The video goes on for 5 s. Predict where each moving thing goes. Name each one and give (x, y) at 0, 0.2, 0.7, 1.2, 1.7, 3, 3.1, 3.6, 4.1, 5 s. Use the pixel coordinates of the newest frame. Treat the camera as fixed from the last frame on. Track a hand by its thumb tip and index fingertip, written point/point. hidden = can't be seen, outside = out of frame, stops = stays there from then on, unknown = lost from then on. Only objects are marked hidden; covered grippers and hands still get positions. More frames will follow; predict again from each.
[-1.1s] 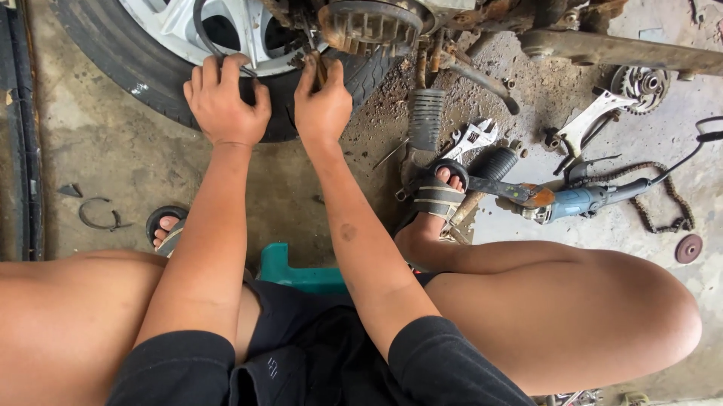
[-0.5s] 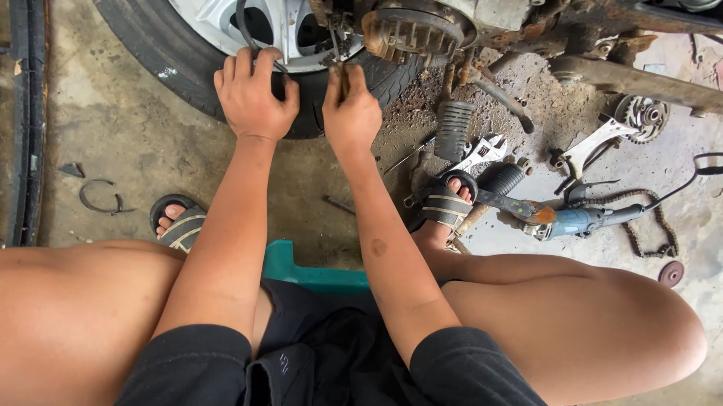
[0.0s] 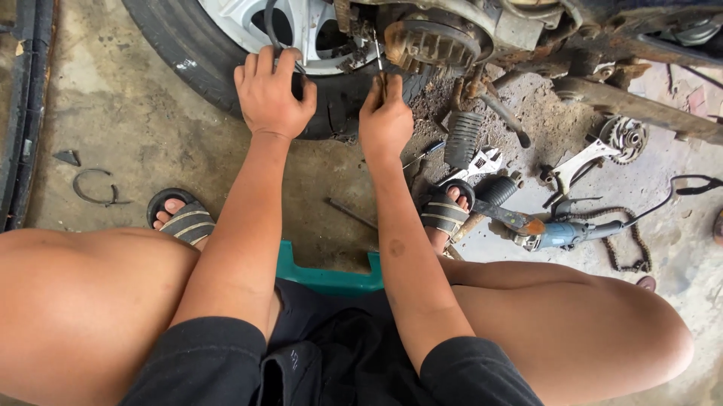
thin metal screwdriver: (380, 63) (366, 71) (387, 66) (381, 59) (373, 68) (455, 110) (451, 109) (455, 91) (463, 79) (467, 63)
left hand: (304, 73)/(297, 57) (305, 75)/(296, 57) (305, 74)/(295, 58) (305, 76)/(295, 59) (306, 74)/(295, 50) (367, 25)/(345, 38) (369, 27)/(361, 37) (362, 37)/(366, 45) (365, 32)/(365, 49) (366, 46)/(357, 69)
right hand: (377, 82)/(380, 84) (371, 83)/(368, 89) (387, 81)/(391, 80) (380, 78)/(383, 73) (370, 83)/(364, 93) (464, 123)/(460, 100) (461, 117)/(454, 94) (453, 106)/(448, 82) (461, 92)/(455, 70) (465, 82)/(463, 57)

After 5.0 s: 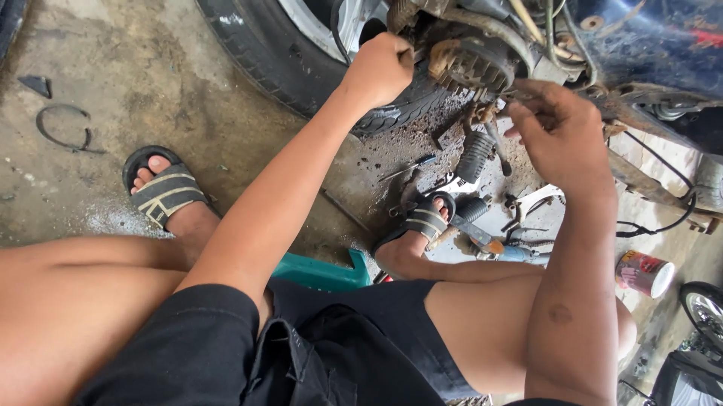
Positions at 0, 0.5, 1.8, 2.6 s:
thin metal screwdriver: (516, 96) (510, 103) (535, 78) (517, 84)
left hand: (410, 57)/(400, 75) (422, 39)/(417, 38) (397, 44)/(421, 39) (424, 28)/(421, 35)
right hand: (513, 111)/(512, 90) (503, 115)/(503, 96) (526, 89)/(523, 72) (508, 91)/(506, 75)

